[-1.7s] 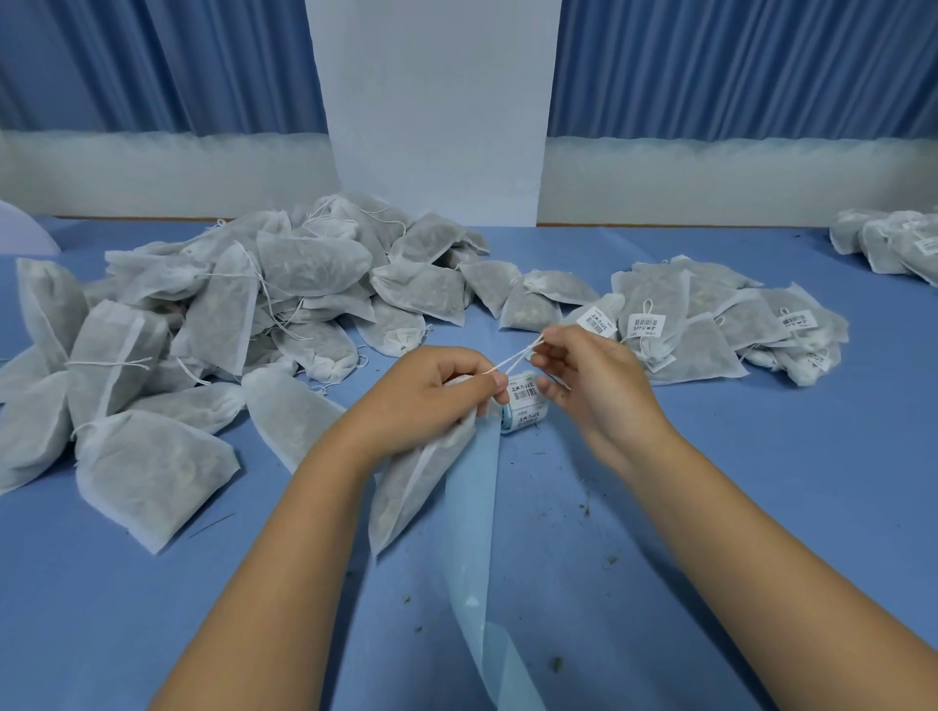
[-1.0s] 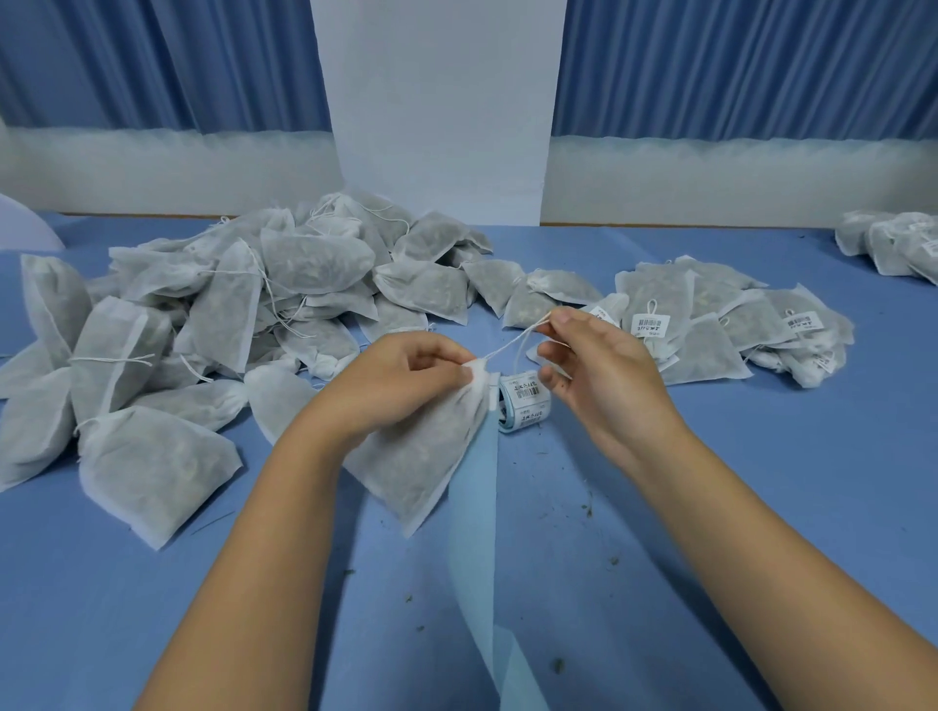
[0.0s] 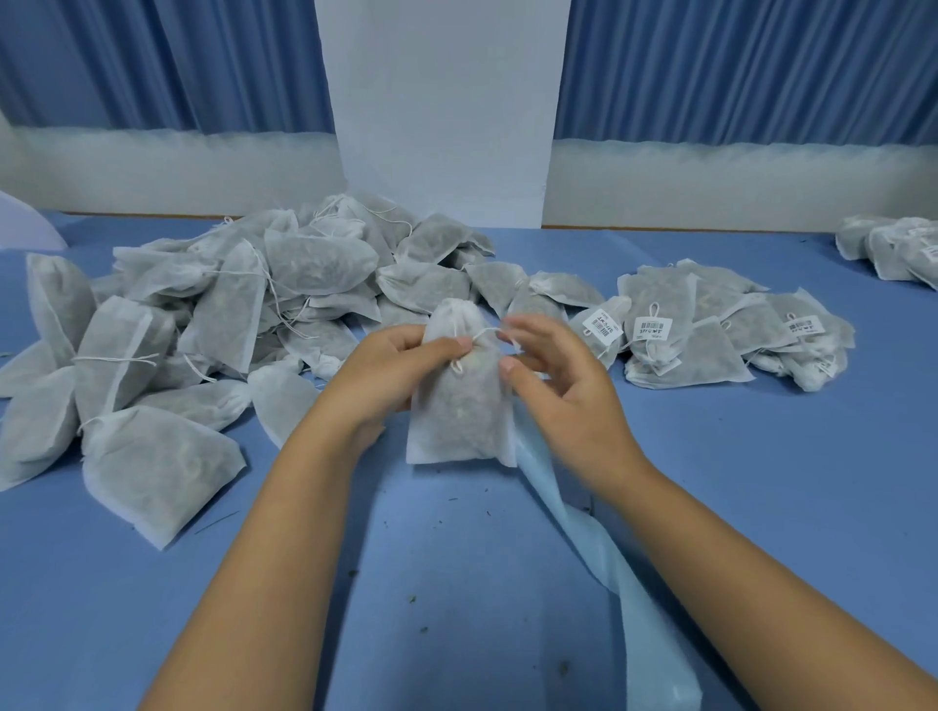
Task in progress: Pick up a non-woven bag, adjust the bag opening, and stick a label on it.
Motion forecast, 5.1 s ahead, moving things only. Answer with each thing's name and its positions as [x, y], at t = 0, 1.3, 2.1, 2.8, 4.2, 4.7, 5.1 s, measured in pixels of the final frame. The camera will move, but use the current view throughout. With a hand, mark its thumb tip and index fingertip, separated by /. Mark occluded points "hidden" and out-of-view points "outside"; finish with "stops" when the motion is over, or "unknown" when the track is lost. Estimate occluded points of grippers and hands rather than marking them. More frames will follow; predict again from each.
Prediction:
white non-woven drawstring bag: [462, 393] [436, 406] [431, 398] [440, 404] [481, 427] [477, 426] [489, 410]
white barcode label: hidden [497, 392] [495, 386] [547, 353] [511, 362] [504, 369] [504, 359]
left hand: [476, 344]/[470, 358] [449, 358]/[476, 373] [451, 348]/[475, 364] [451, 350]/[461, 367] [514, 395]/[503, 382] [496, 352]/[498, 380] [497, 350]/[510, 359]
right hand: [502, 363]/[499, 328] [506, 410]/[498, 370] [514, 381]/[507, 366] [548, 337]/[549, 323] [517, 353]/[520, 363] [504, 367]/[515, 360] [510, 355]/[506, 367]

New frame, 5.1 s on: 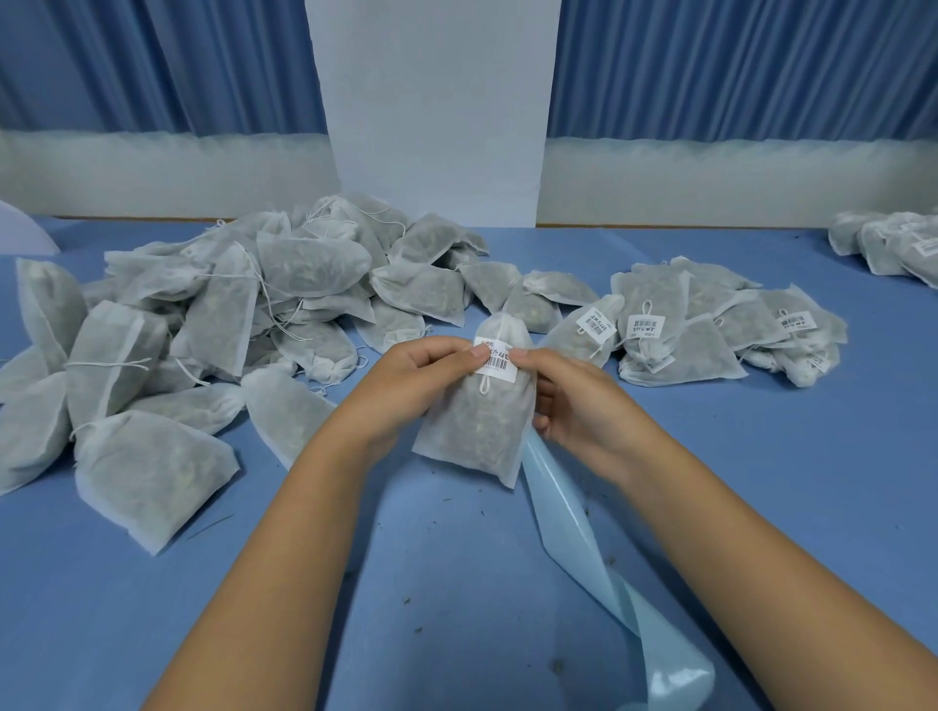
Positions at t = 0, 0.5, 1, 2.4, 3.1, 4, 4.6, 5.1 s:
white non-woven drawstring bag: [481, 410] [470, 377] [569, 336] [580, 327] stops
white non-woven drawstring bag: [286, 410] [286, 410] [286, 410] [423, 378] [446, 404] [408, 435] [414, 440] [418, 446]
white barcode label: [495, 359] [476, 328] [606, 300] [593, 313] stops
left hand: [489, 350]/[502, 359] [460, 318]/[477, 337] [394, 384]/[403, 370] [411, 342]/[443, 307] [486, 369]/[490, 318] [465, 360]/[476, 370] [480, 366]/[490, 367] [477, 390]/[496, 403]
right hand: [502, 355]/[499, 367] [485, 373]/[494, 323] [601, 332]/[603, 303] [498, 362]/[499, 338] [510, 341]/[499, 346] [523, 340]/[518, 355] [488, 378]/[482, 363] [519, 352]/[515, 354]

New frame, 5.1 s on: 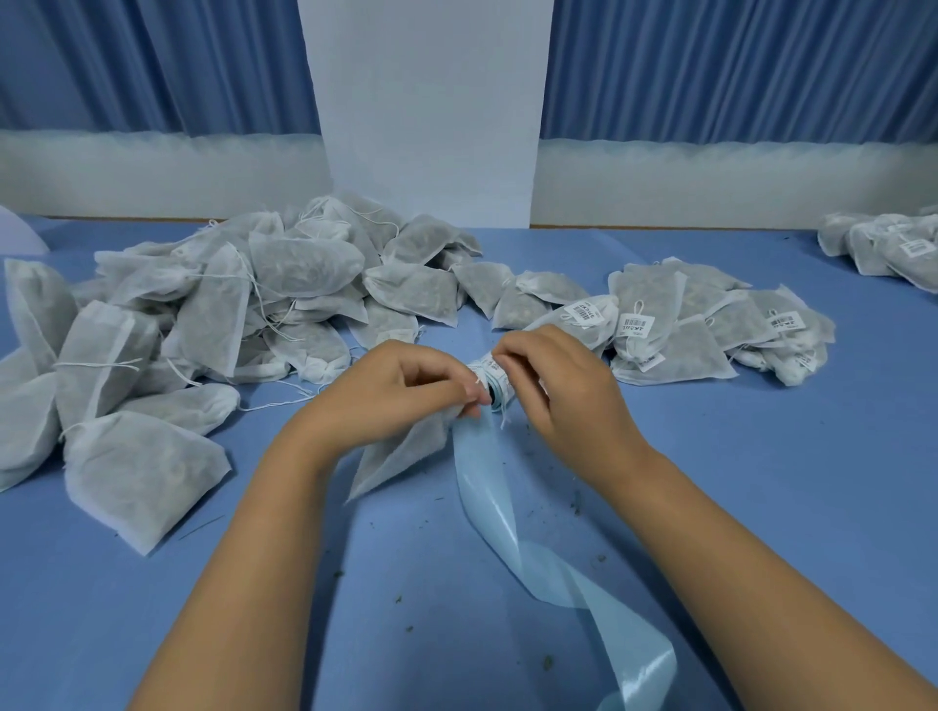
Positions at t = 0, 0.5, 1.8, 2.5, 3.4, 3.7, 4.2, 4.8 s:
white non-woven drawstring bag: [407, 444] [430, 428] [412, 443] stops
left hand: [468, 390]/[487, 402] [464, 342]/[486, 330] [467, 368]/[478, 392] [470, 376]/[479, 387] [462, 368]/[471, 387] [466, 369]/[471, 392] [468, 373]/[473, 393] [497, 391]/[487, 406]
right hand: [509, 351]/[506, 353] [488, 376]/[472, 371] [478, 387]/[475, 384] [485, 381]/[481, 370] [485, 388]/[475, 377] [492, 387]/[474, 380] [481, 389]/[475, 383] [489, 361]/[485, 363]

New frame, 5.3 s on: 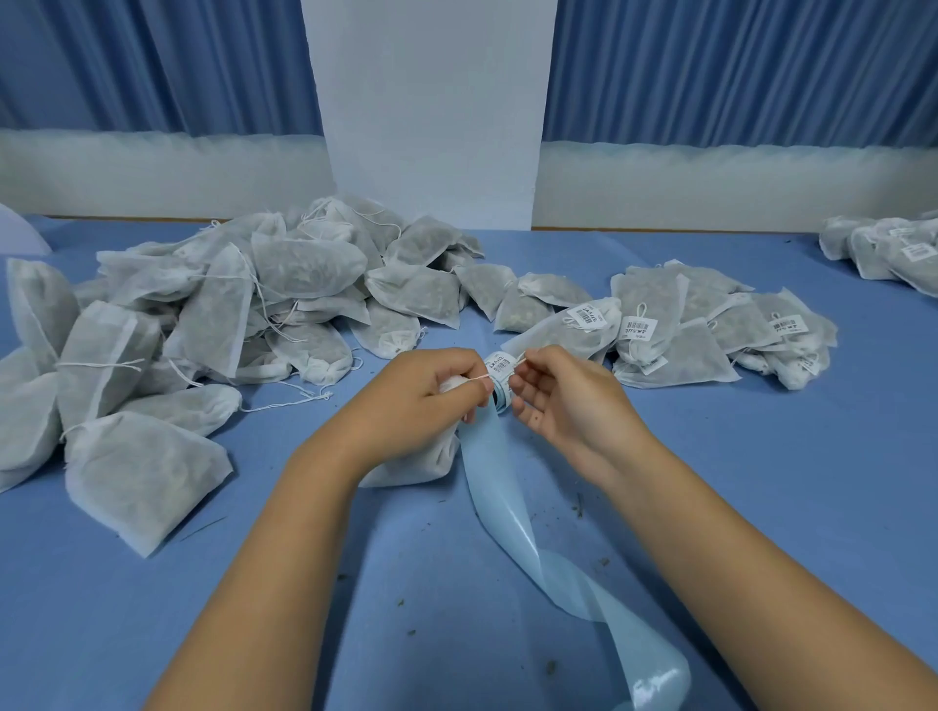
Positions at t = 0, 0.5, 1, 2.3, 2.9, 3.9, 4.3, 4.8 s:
white non-woven drawstring bag: [421, 453] [423, 453] [428, 420] [426, 392] [416, 409] [421, 412] [442, 448] [459, 434]
label roll with blue backing strip: [500, 378] [500, 378] [500, 378] [499, 374] [499, 390] [515, 399] stops
white barcode label: hidden hidden [480, 370] [480, 370] [477, 392] [498, 357] [517, 312] [534, 319]
left hand: [487, 381]/[483, 406] [487, 394]/[482, 412] [448, 344]/[446, 351] [432, 350]/[437, 357] [435, 361]/[459, 369] [439, 367]/[455, 373] [482, 392]/[482, 402] [494, 398]/[486, 396]
right hand: [520, 353]/[521, 357] [518, 362]/[524, 366] [524, 327]/[517, 329] [496, 372]/[524, 368] [489, 402]/[492, 376] [516, 354]/[515, 349] [489, 360]/[521, 303] [513, 348]/[539, 310]

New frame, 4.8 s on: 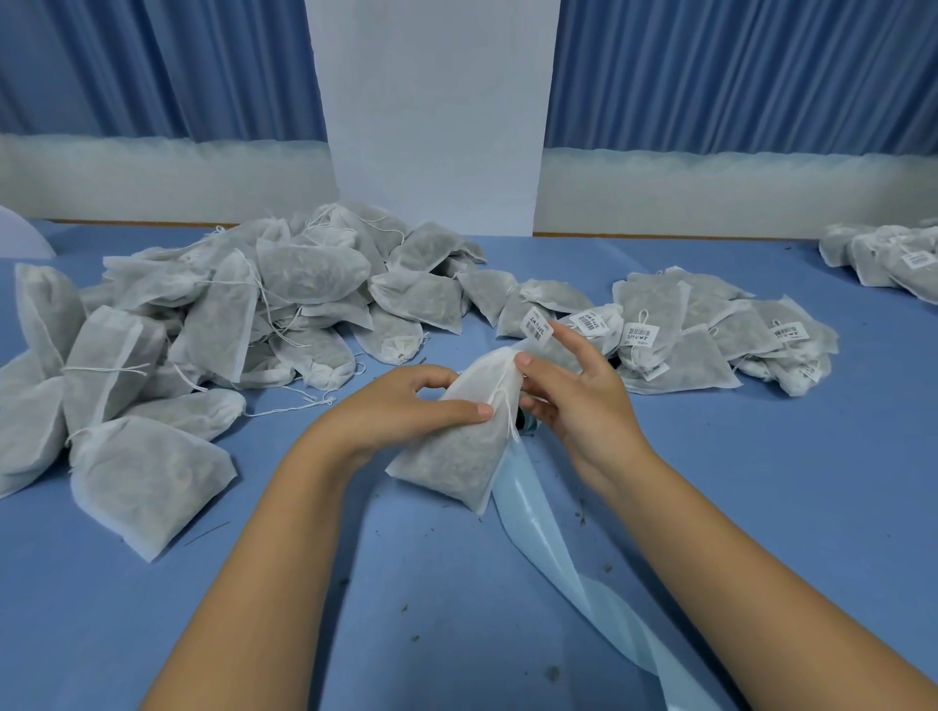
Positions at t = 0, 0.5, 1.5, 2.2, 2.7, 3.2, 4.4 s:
white non-woven drawstring bag: [462, 440] [456, 413] [469, 414] [443, 376] [704, 275] stops
white non-woven drawstring bag: [314, 356] [314, 356] [314, 356] [314, 356] [314, 356] [318, 351] [461, 418]
white barcode label: [536, 325] [520, 336] [489, 369] [431, 322] [566, 293] [707, 264] [707, 264]
left hand: [497, 404]/[489, 402] [477, 383]/[467, 385] [482, 355]/[490, 370] [410, 319]/[437, 343] [389, 366]/[396, 368] [344, 379]/[338, 360] [483, 367]/[485, 370]
right hand: [515, 354]/[541, 317] [534, 335]/[529, 329] [493, 364]/[496, 368] [474, 385]/[484, 371] [523, 355]/[536, 299] [515, 376]/[492, 358] [476, 393]/[483, 384]

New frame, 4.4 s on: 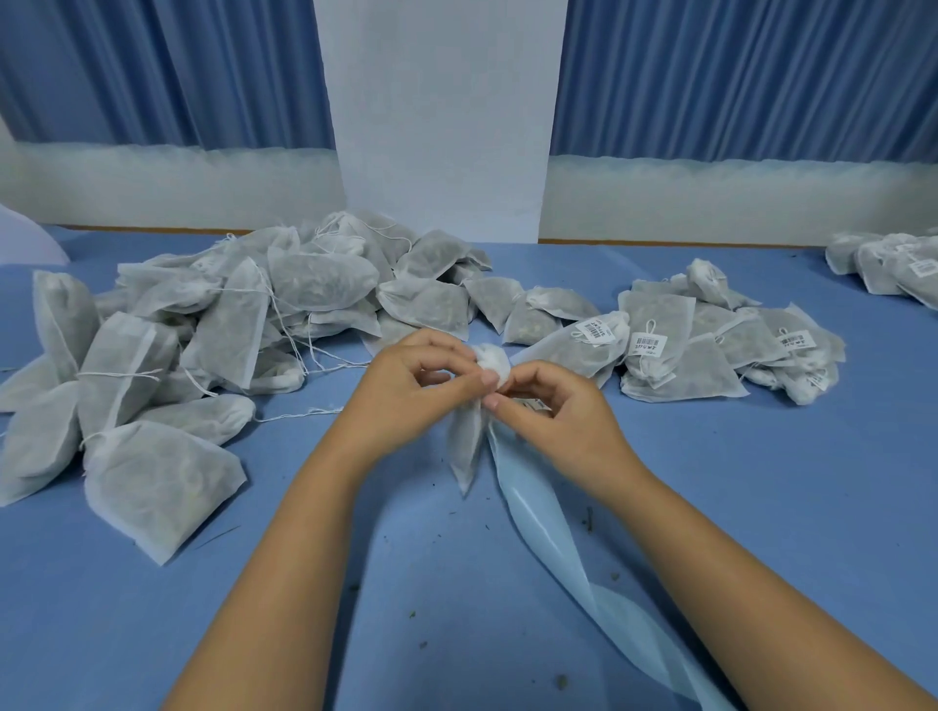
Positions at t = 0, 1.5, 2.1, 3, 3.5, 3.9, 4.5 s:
white non-woven drawstring bag: [471, 425] [441, 458] [411, 479] [444, 468] [442, 479] [429, 495] [427, 491]
left hand: [490, 374]/[493, 377] [491, 362]/[520, 359] [483, 387]/[491, 410] [482, 374]/[490, 404] [497, 380]/[496, 393] [497, 397]/[484, 417] [495, 398]/[497, 405]
right hand: [484, 399]/[491, 391] [510, 379]/[497, 389] [500, 385]/[495, 392] [497, 391]/[497, 387] [501, 398]/[503, 393] stops

